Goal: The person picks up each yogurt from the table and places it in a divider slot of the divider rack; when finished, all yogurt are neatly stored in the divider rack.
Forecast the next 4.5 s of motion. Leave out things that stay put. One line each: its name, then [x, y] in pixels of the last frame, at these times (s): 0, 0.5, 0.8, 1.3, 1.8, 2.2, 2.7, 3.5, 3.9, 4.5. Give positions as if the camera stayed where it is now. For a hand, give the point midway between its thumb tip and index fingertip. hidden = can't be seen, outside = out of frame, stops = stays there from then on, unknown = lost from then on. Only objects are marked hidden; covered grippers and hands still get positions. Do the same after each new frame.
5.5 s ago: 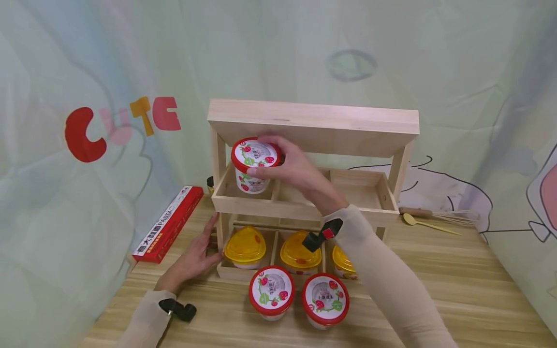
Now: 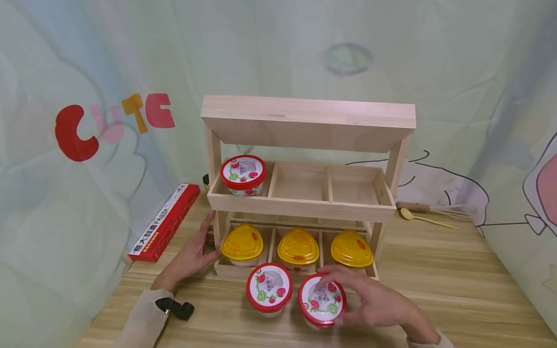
red-lidded strawberry yogurt cup: [322, 301] [322, 301] [322, 302] [324, 299] [328, 273] [324, 249] [318, 215] [312, 180] [308, 170] [305, 174]
right hand: [314, 302] [315, 303] [315, 302] [317, 297] [322, 273] [318, 250] [311, 215] [305, 179] [299, 168] [294, 176]

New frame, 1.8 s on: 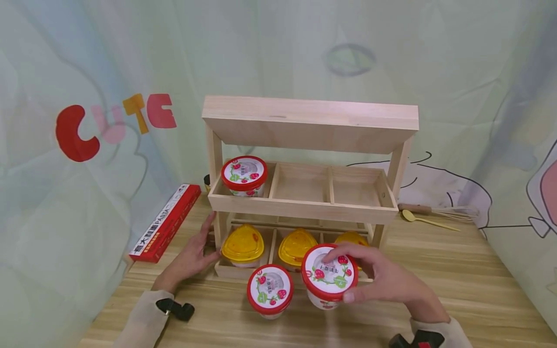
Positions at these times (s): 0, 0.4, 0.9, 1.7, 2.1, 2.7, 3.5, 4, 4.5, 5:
red-lidded strawberry yogurt cup: [329, 276] [326, 251] [319, 217] [314, 181] [309, 171] [306, 175] [303, 179] stops
right hand: [323, 275] [320, 252] [312, 217] [306, 180] [300, 169] [295, 177] [292, 182] [293, 183] [303, 182] [312, 200]

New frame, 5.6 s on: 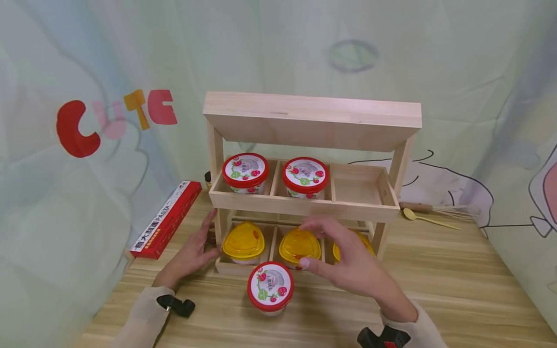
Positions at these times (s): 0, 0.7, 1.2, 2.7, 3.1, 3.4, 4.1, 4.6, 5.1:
red-lidded strawberry yogurt cup: [271, 288] [271, 288] [271, 288] [267, 288] [270, 288] [277, 281] [314, 248] [343, 218] [358, 196]
right hand: [289, 244] [273, 281] [268, 292] [257, 296] [265, 288] [273, 282] [313, 246] [342, 217] [355, 198]

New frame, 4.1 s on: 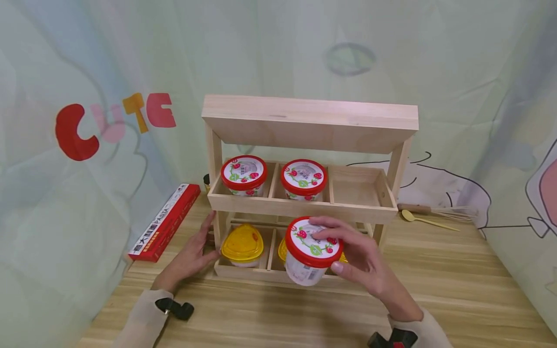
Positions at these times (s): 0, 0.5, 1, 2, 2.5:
red-lidded strawberry yogurt cup: [312, 249] [341, 219] [356, 198] [361, 178] [363, 174]
right hand: [312, 248] [341, 219] [353, 200] [351, 178] [349, 171]

